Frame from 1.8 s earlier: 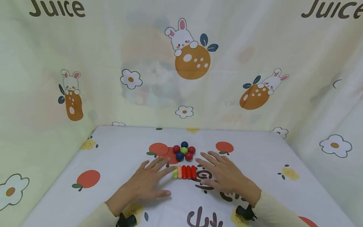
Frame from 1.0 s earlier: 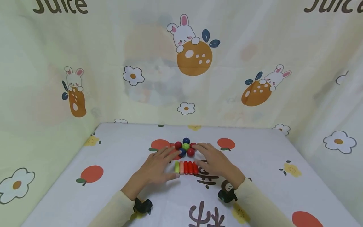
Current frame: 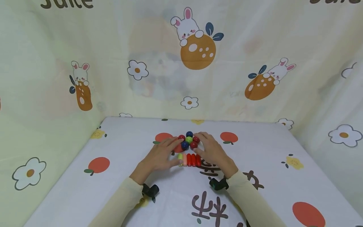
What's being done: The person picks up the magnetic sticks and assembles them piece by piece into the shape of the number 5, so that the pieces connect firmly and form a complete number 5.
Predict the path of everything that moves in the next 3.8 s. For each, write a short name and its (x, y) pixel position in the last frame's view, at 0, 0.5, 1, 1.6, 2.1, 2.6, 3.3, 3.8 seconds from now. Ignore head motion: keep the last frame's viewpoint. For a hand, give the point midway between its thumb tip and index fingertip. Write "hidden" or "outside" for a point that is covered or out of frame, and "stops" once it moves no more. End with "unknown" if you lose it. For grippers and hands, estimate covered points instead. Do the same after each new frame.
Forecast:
red magnetic ball: (194, 145) (194, 145) (194, 145) (193, 146) (196, 146) (201, 147) (203, 158) (202, 164)
left hand: (189, 149) (188, 148) (189, 147) (190, 147) (191, 154) (187, 160) (184, 164) (186, 164)
right hand: (199, 142) (199, 143) (198, 145) (196, 147) (198, 147) (204, 147) (205, 158) (204, 165)

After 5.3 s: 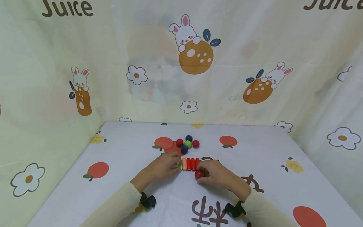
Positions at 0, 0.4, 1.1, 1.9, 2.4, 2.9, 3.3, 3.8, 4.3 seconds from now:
light green magnetic stick: (180, 166) (180, 165) (178, 167) (181, 172) (185, 173) stops
left hand: (187, 166) (188, 166) (187, 168) (189, 172) (191, 173) (193, 173) (193, 174) (190, 173) (190, 163)

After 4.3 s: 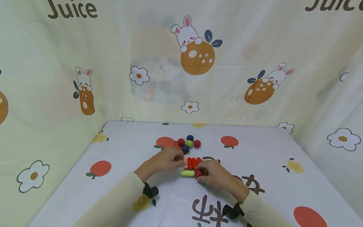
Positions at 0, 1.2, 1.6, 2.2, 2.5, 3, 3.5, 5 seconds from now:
red magnetic ball: (181, 143) (181, 143) (181, 143) (182, 142) (182, 143) (178, 144) (175, 147) (178, 164)
left hand: (191, 162) (185, 139) (188, 138) (188, 141) (189, 143) (188, 142) (185, 145) (186, 160)

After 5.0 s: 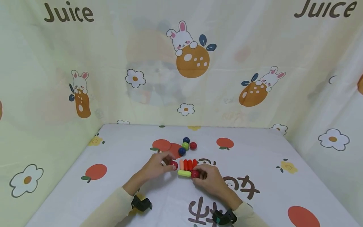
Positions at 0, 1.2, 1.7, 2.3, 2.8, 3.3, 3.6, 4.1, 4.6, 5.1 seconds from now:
red magnetic ball: (174, 165) (174, 172) (174, 174) stops
red magnetic stick: (195, 163) (195, 163) (195, 163) (195, 163) (195, 164) (195, 164) (196, 164) (196, 164) (197, 162) (188, 157)
left hand: (182, 162) (183, 170) (188, 164) (196, 161) (201, 163) (202, 163) (203, 164) (202, 164) (202, 161) (193, 157)

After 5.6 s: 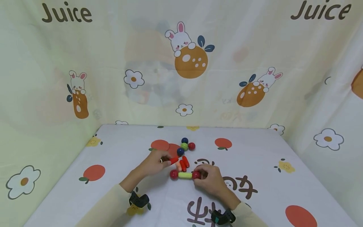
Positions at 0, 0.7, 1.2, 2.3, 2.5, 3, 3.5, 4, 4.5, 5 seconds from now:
red magnetic stick: (174, 161) (168, 176) (170, 181) (173, 186) stops
left hand: (178, 160) (173, 177) (177, 175) (182, 170) stops
right hand: (200, 172) (200, 172) (200, 172) (199, 171) (200, 171) (199, 170) (197, 162) (197, 151) (196, 147) (195, 147)

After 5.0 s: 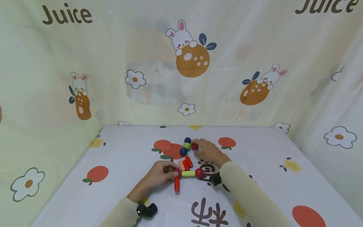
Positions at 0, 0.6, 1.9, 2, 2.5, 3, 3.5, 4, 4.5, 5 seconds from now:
red magnetic ball: (200, 173) (199, 171) (197, 170) (197, 170) (198, 169) (199, 168) stops
light green magnetic stick: (188, 173) (188, 171) (187, 169) (187, 169) (185, 168) (188, 169) (188, 169) (188, 169) (188, 169) (184, 168)
red magnetic ball: (195, 146) (200, 151) (196, 161) (195, 163) (188, 178) (183, 187) (176, 190) stops
right hand: (198, 147) (201, 151) (198, 160) (197, 162) (192, 176) (186, 186) (185, 187) (183, 186) (182, 185) (185, 177)

